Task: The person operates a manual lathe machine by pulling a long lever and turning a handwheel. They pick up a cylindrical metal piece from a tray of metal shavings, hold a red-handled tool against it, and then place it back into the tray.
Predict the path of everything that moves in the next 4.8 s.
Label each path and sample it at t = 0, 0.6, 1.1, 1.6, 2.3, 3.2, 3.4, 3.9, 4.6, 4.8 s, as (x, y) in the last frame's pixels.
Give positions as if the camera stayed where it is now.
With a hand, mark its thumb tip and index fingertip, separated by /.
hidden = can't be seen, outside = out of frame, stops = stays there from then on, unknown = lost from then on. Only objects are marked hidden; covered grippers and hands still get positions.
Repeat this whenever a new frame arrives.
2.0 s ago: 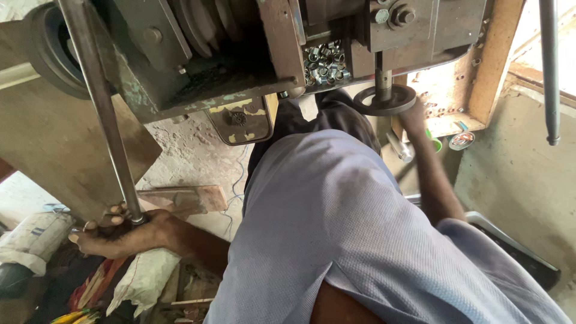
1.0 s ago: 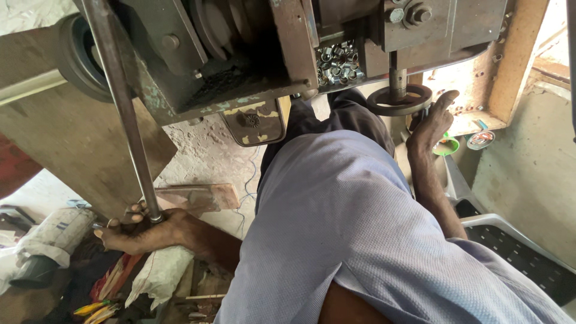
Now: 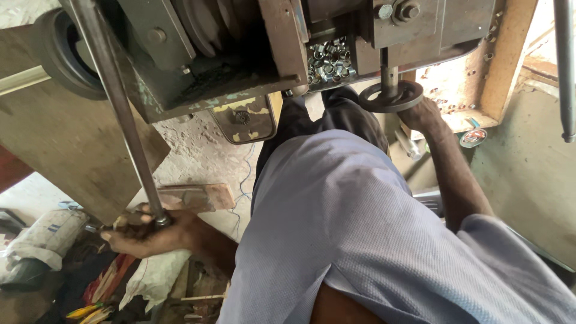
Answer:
long steel lever: (120, 106) (117, 104) (119, 105) (117, 106) (117, 106) (124, 107) (132, 116) (159, 127) (175, 138) (175, 134)
round metal handwheel: (391, 95) (392, 99) (393, 98) (393, 95) (392, 97) (389, 95) (386, 94) (397, 108) stops
left hand: (100, 240)/(110, 225) (90, 239)/(109, 227) (101, 234)/(112, 225) (95, 237)/(112, 228) (95, 236)/(112, 223) (144, 210)/(113, 226) (152, 208)/(125, 230) (152, 225)/(161, 211) (170, 213)/(181, 201) (168, 210)/(184, 201)
right hand: (384, 103)/(384, 100) (371, 110)/(371, 109) (443, 99)/(410, 112) (444, 93)/(418, 116) (374, 110)/(373, 105) (367, 101)/(368, 96) (362, 103)/(363, 97) (445, 52)/(436, 48) outside outside

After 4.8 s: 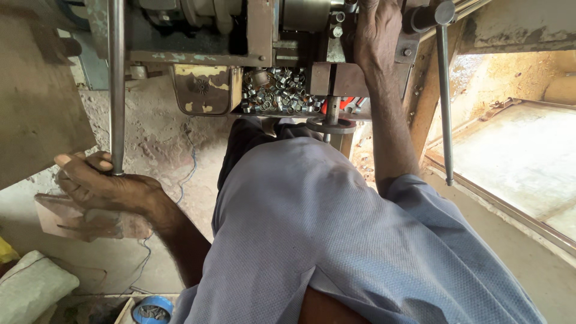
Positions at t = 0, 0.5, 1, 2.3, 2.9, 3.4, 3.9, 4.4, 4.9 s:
long steel lever: (117, 81) (108, 67) (104, 71) (108, 51) (133, 38) (143, 51) (47, 170) stops
short cylindrical metal piece: hidden hidden hidden hidden (417, 72) (393, 98) (331, 135) (271, 129) (214, 142)
left hand: (65, 161)/(90, 163) (56, 154)/(81, 160) (51, 158)/(80, 160) (47, 156)/(80, 164) (43, 153)/(73, 163) (53, 154)/(84, 158) (124, 151)/(124, 148) (278, 153)/(268, 116) (228, 143)/(218, 116)
right hand: outside/(365, 7) outside/(370, 2) outside/(369, 3) outside (446, 80)/(416, 85) (423, 102)/(399, 116) (347, 142)/(328, 146) (288, 128)/(275, 127) (288, 109)/(286, 104)

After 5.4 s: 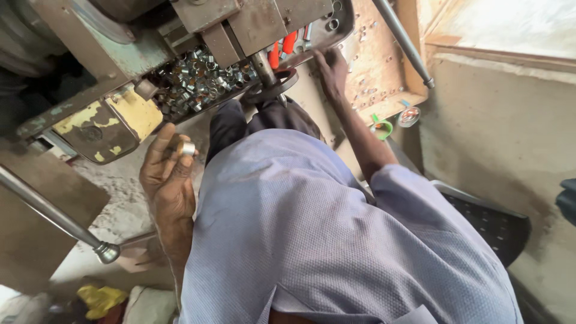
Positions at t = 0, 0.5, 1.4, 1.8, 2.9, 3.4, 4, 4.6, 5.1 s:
short cylindrical metal piece: (187, 148) (208, 165) (222, 159) (227, 156) (245, 175) (233, 160) hidden hidden hidden
red-handled tool: (290, 41) (281, 69) (250, 175) (248, 167) (263, 178) (339, 170) (356, 129) stops
left hand: (188, 157)/(170, 132) (199, 168)/(208, 142) (221, 171)/(217, 142) (222, 164)/(220, 143) (252, 188)/(250, 163) (237, 170)/(238, 155) (263, 132)/(260, 127) (284, 155)/(280, 153) (286, 151)/(282, 151)
right hand: (317, 52)/(318, 53) (346, 75)/(349, 79) (266, 186)/(273, 160) (262, 173)/(266, 155) (271, 181)/(270, 160) (350, 173)/(347, 161) (358, 147)/(357, 149) (412, 70)/(404, 69) unknown

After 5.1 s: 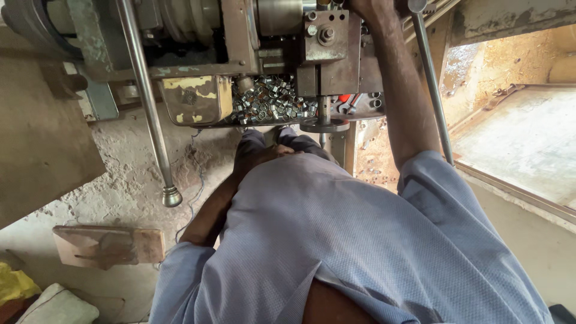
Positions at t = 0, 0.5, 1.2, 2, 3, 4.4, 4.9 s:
long steel lever: (146, 88) (146, 88) (146, 88) (146, 88) (146, 88) (130, 90) (101, 75)
left hand: (280, 143)/(274, 148) (281, 143)/(275, 148) (281, 144)/(276, 149) (279, 144)/(275, 150) (130, 166)/(144, 159) (90, 182)/(78, 180) (23, 201)/(34, 177)

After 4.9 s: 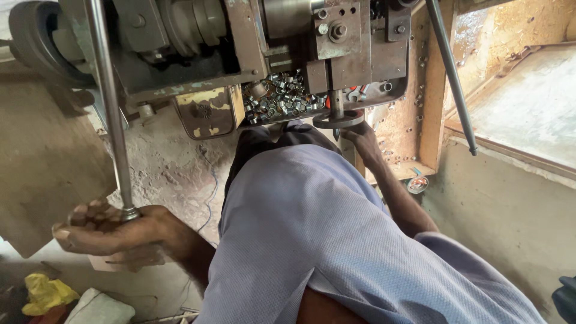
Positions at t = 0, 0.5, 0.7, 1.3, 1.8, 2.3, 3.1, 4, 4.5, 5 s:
long steel lever: (111, 99) (80, 79) (68, 84) (66, 83) (67, 86) (64, 88) (57, 92) (63, 92) (72, 80) (63, 91)
round metal handwheel: (338, 119) (330, 114) (329, 113) (328, 106) (325, 96) (319, 89) (311, 95) (322, 111) (320, 111) (318, 105)
left hand: (64, 236)/(67, 208) (45, 220)/(26, 210) (3, 236)/(25, 217) outside/(10, 211) (2, 223)/(11, 211) (1, 226)/(13, 214) outside/(8, 214) outside/(13, 218) (62, 200)/(23, 212) outside
right hand: (348, 132)/(349, 130) (312, 120)/(318, 116) (300, 125)/(307, 126) (341, 138)/(338, 138) (317, 138)/(310, 142) (361, 121)/(333, 131) (372, 118)/(346, 142) (316, 136)/(313, 133) (315, 132)/(315, 128) (337, 139)/(334, 138)

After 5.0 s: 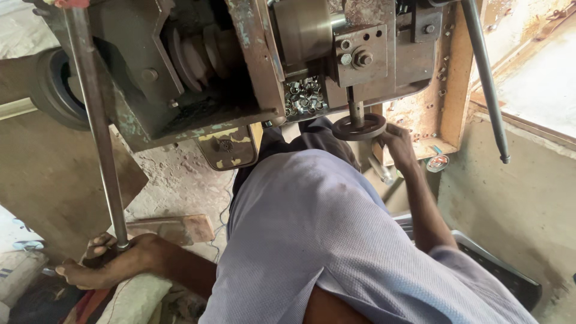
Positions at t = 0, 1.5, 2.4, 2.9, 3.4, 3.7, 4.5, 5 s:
left hand: (64, 273)/(67, 254) (66, 272)/(72, 249) (93, 253)/(82, 262) (63, 271)/(68, 248) (67, 269)/(67, 249) (67, 270)/(68, 251) (88, 266)/(77, 254) (63, 269)/(66, 250)
right hand: (369, 139)/(365, 136) (351, 133)/(352, 128) (339, 133)/(336, 130) (346, 138)/(341, 136) (402, 121)/(377, 142) (398, 120)/(374, 141) (349, 132)/(342, 129) (368, 140)/(362, 138)

